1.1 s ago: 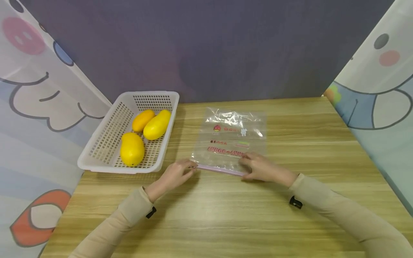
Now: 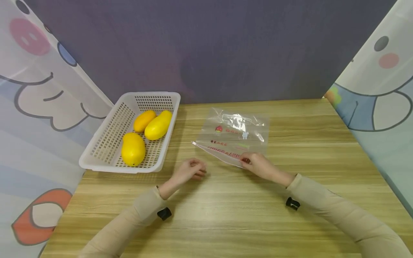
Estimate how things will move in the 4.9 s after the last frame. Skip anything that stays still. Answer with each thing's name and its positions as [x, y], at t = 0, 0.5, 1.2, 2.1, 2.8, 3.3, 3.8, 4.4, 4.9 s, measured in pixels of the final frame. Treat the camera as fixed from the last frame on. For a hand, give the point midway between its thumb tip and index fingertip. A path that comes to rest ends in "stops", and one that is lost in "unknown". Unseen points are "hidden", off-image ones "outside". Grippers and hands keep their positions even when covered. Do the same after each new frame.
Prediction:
clear plastic zip bag with pink seal: [234, 138] [234, 138] [237, 139] [235, 135] [237, 141] [240, 139] stops
left hand: [203, 167] [214, 157] [210, 159] [203, 162] [206, 162] [199, 160] [171, 133] [158, 119] [158, 118]
right hand: [240, 165] [238, 165] [246, 153] [257, 144] [251, 148] [251, 146] [253, 145] stops

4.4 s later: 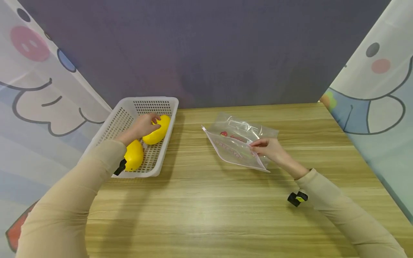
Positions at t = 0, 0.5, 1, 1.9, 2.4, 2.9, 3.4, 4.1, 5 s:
large yellow mango: [157, 131] [157, 131] [156, 130] [156, 130] [155, 131] [156, 124] [155, 119] [165, 117] [196, 133]
left hand: [156, 123] [156, 122] [156, 126] [156, 128] [155, 128] [153, 122] [152, 116] [161, 119] [189, 139]

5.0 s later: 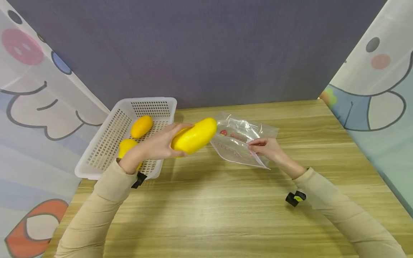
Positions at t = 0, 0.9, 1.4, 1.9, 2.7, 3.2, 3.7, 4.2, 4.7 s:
large yellow mango: [194, 137] [215, 154] [218, 155] [221, 156] [226, 157] [227, 156] [228, 156] [230, 159] [231, 161]
left hand: [188, 141] [209, 158] [215, 159] [219, 161] [225, 161] [227, 159] [227, 161] [228, 165] [230, 171]
right hand: [251, 147] [250, 147] [249, 147] [248, 148] [246, 148] [243, 148] [242, 148] [245, 148] [245, 150]

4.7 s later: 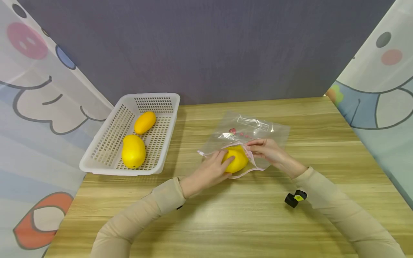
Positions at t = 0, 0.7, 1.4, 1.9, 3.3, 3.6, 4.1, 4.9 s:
large yellow mango: [234, 158] [234, 155] [235, 149] stops
left hand: [233, 168] [231, 165] [234, 162] [236, 163] [199, 152] [188, 147] [162, 132] [135, 127]

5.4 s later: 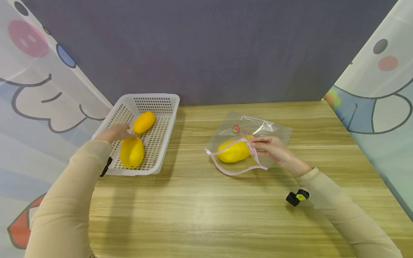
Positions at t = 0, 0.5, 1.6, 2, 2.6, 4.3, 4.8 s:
large yellow mango: [132, 152] [132, 151] [132, 148] [135, 143] [140, 134] [182, 147] [196, 157]
left hand: [127, 132] [130, 137] [137, 136] [139, 131] [142, 122] [191, 138] [205, 153]

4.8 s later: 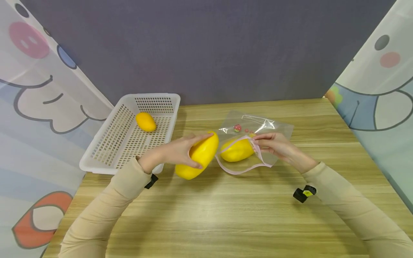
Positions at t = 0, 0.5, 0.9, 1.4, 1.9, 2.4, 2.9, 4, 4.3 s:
large yellow mango: [197, 156] [210, 164] [220, 170] [230, 169] [235, 169] [238, 165] [241, 161] [236, 166] [237, 164]
left hand: [206, 152] [218, 163] [227, 169] [235, 171] [240, 171] [244, 168] [245, 165] [229, 182] [233, 178]

